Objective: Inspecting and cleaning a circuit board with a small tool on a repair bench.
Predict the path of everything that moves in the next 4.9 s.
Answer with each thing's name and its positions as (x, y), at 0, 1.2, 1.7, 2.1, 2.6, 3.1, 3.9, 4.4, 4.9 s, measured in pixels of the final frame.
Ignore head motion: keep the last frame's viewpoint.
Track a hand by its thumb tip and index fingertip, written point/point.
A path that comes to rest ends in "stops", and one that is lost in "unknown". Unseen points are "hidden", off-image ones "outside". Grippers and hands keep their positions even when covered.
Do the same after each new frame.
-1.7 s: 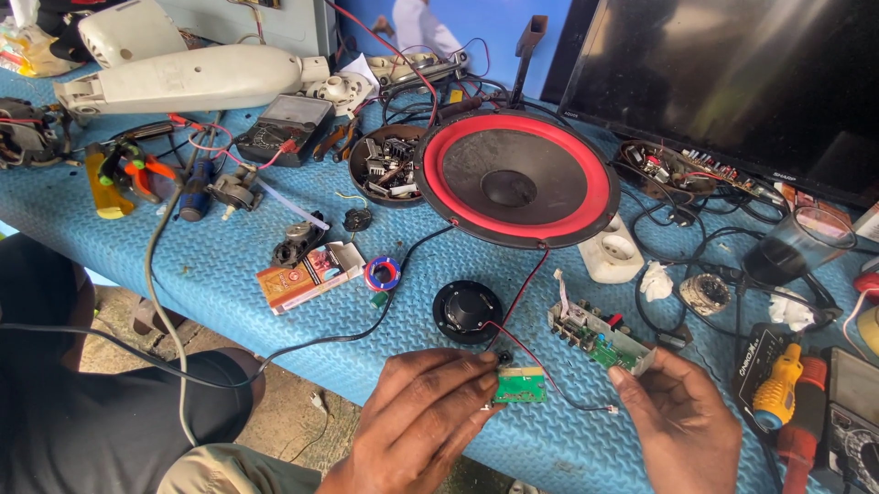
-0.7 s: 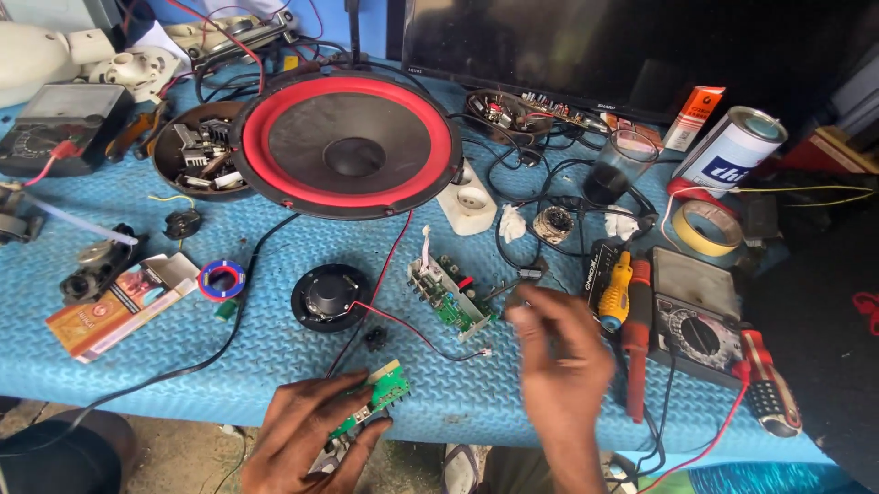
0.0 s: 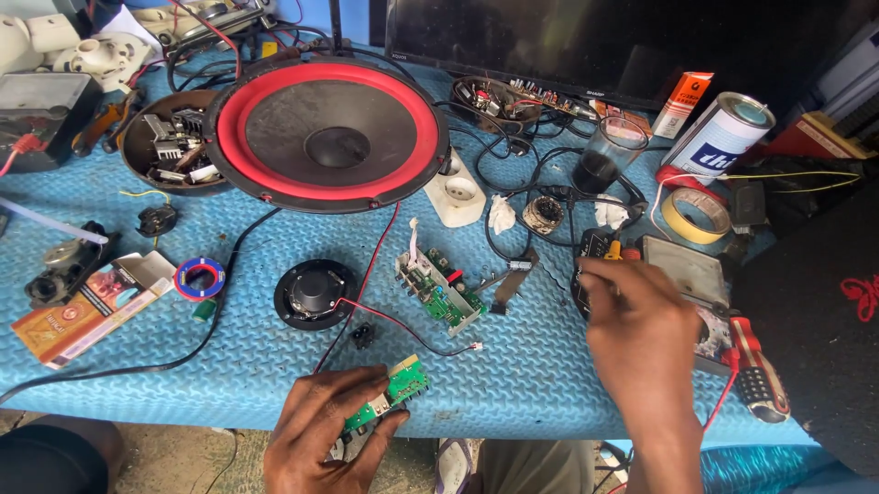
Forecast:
narrow green circuit board with USB port: (376, 403) (377, 402) (382, 390) (391, 382) stops
thin metal scraping tool: hidden hidden hidden (540, 331) (503, 384) (470, 388) stops
left hand: (407, 407)/(390, 382) (406, 408)/(392, 380) (408, 400)/(396, 369) (409, 387)/(406, 359) (405, 389)/(407, 357) (402, 387)/(404, 368) stops
right hand: (590, 278)/(577, 266) (483, 298)/(492, 295) (512, 278)/(524, 279) (559, 350)/(532, 326) (495, 398)/(482, 377) (453, 391)/(450, 388) (449, 383)/(443, 387) stops

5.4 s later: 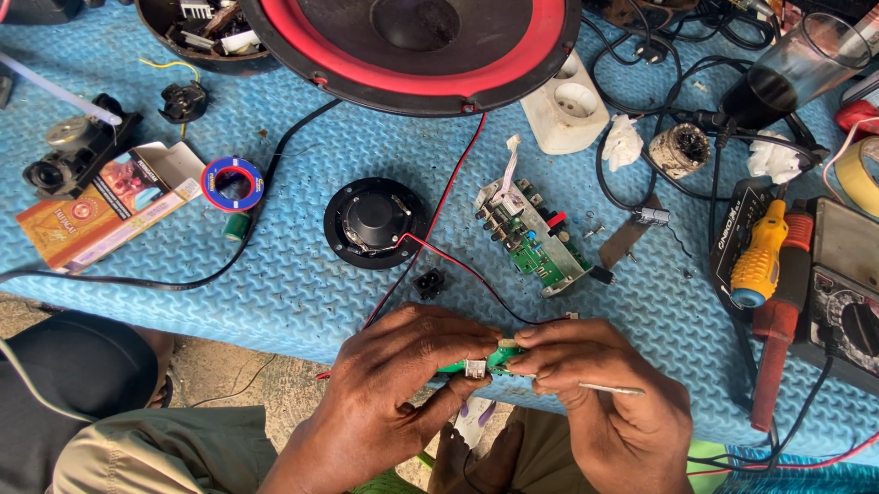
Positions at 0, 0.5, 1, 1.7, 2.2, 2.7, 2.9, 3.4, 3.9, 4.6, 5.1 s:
narrow green circuit board with USB port: (474, 365) (475, 363) (474, 363) (474, 365) (472, 360) (471, 359) (473, 359) (474, 355) (474, 351) (496, 272) (492, 269)
thin metal scraping tool: (574, 384) (572, 386) (570, 388) (577, 387) (574, 391) (573, 388) (578, 389) (575, 385) (589, 391) (660, 285) (648, 298)
left hand: (483, 376)/(493, 350) (484, 372)/(493, 347) (483, 372)/(493, 347) (482, 370)/(493, 347) (479, 367)/(493, 342) (480, 367)/(491, 341) (484, 370)/(492, 342) (490, 368)/(494, 336) (490, 364)/(489, 332) (545, 303)/(519, 209) (535, 300)/(517, 209)
right hand: (555, 373)/(541, 381) (555, 376)/(540, 384) (556, 377)/(541, 385) (564, 381)/(544, 384) (565, 385)/(549, 389) (558, 385)/(545, 381) (565, 386)/(552, 382) (563, 378)/(546, 379) (576, 387)/(565, 383) (624, 281)/(644, 275) (604, 291)/(614, 271)

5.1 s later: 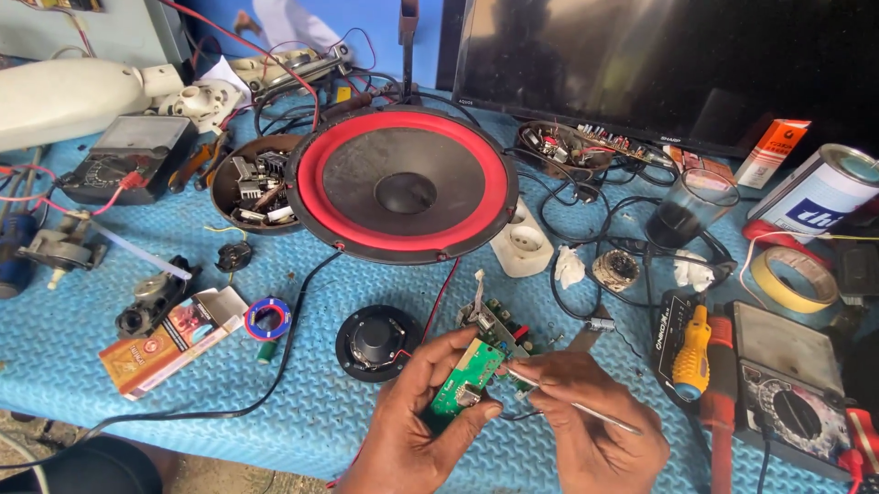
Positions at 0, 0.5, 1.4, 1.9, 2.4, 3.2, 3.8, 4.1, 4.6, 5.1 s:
thin metal scraping tool: (573, 402) (564, 398) (551, 402) (552, 404) (551, 406) (542, 409) stops
left hand: (498, 408)/(479, 337) (496, 417)/(485, 339) (454, 389)/(485, 347) (454, 389)/(486, 348) (448, 391)/(482, 349) (446, 378)/(484, 353) (445, 382)/(482, 353) (443, 381)/(483, 352) (436, 384)/(479, 342) (443, 380)/(480, 344)
right hand: (542, 398)/(547, 382) (524, 392)/(532, 379) (508, 396)/(517, 389) (510, 401)/(518, 392) (512, 405)/(519, 399) (500, 403)/(508, 398) (497, 400)/(506, 392) (498, 396)/(507, 391) (496, 402)/(503, 395) (497, 405)/(503, 397)

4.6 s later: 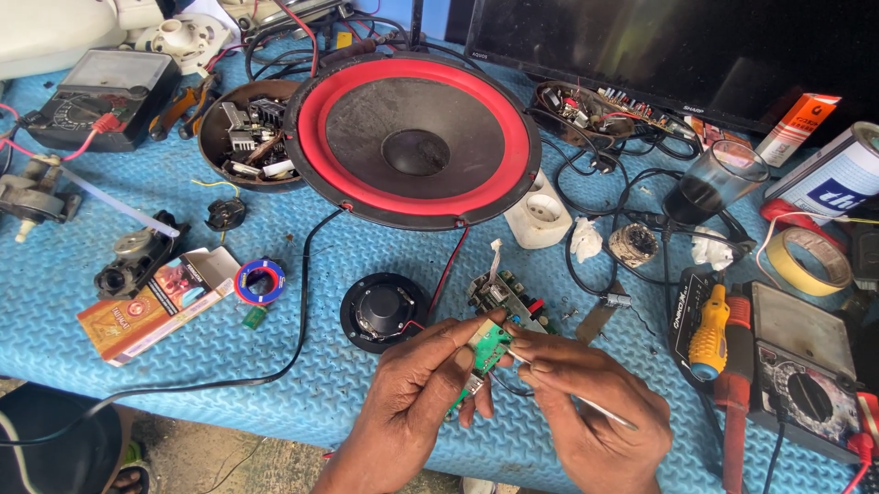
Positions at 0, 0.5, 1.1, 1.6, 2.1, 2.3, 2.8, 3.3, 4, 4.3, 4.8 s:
narrow green circuit board with USB port: (478, 366) (477, 364) (478, 366) (475, 364) (473, 364) (473, 365) (473, 367) (478, 384) stops
left hand: (462, 359)/(504, 315) (467, 355)/(505, 316) (466, 354)/(506, 319) (466, 351)/(505, 315) (466, 349)/(507, 325) (465, 349)/(507, 335) (466, 350)/(507, 321) (476, 367)/(508, 323) (478, 371)/(507, 325) (476, 370)/(506, 319) (476, 371)/(515, 326)
right hand: (520, 379)/(530, 371) (520, 382)/(530, 374) (519, 376)/(534, 369) (514, 376)/(524, 371) (513, 376)/(524, 372) (520, 372)/(530, 370) (513, 375)/(523, 371) (525, 384)/(537, 372) (529, 388)/(545, 378) (529, 383)/(546, 375) (538, 384)/(546, 371)

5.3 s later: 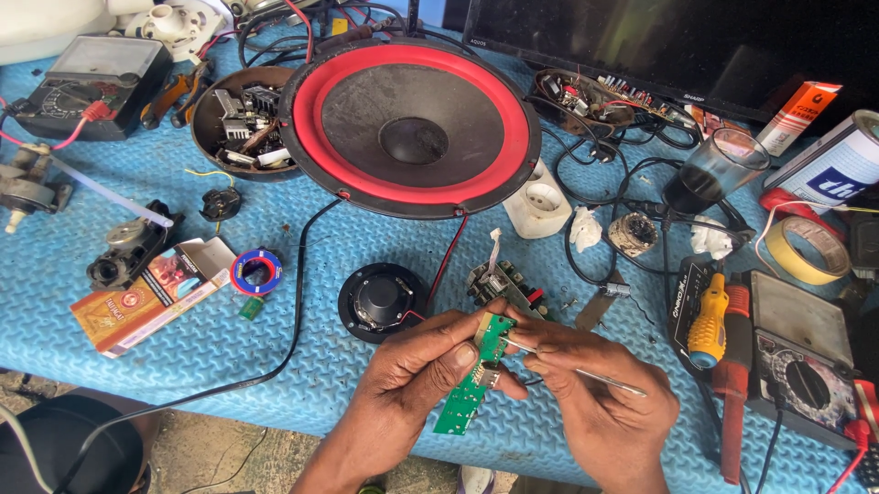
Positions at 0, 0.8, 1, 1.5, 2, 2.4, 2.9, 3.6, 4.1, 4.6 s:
narrow green circuit board with USB port: (475, 373) (475, 373) (474, 373) (474, 373) (491, 371) stops
left hand: (473, 358)/(509, 309) (473, 361)/(509, 311) (471, 359)/(509, 309) (472, 357)/(510, 308) (489, 377)/(506, 303) (495, 380)/(510, 309) stops

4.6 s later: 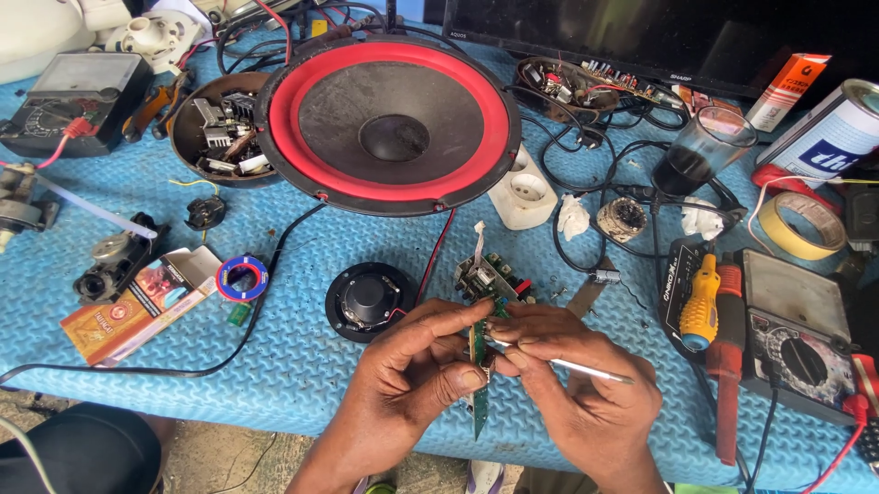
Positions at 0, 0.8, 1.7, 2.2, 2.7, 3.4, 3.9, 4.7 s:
narrow green circuit board with USB port: (478, 366) (475, 367) (447, 356) (459, 330) (472, 317) (476, 306) (471, 306) (452, 339)
thin metal scraping tool: (559, 362) (569, 353) (540, 377) (542, 369) (562, 362) (571, 367) (560, 370) (557, 370)
left hand: (479, 377)/(491, 308) (470, 360)/(493, 304) (421, 360)/(434, 292) (415, 344)/(415, 287) (426, 348)/(411, 298) (442, 348)/(418, 273) (455, 359)/(413, 264) (471, 375)/(427, 259)
right hand: (514, 357)/(519, 348) (526, 345)/(527, 338) (456, 421)/(497, 353) (495, 369)/(499, 345) (519, 342)/(518, 324) (524, 348)/(527, 329) (506, 359)/(517, 336) (504, 368)/(520, 344)

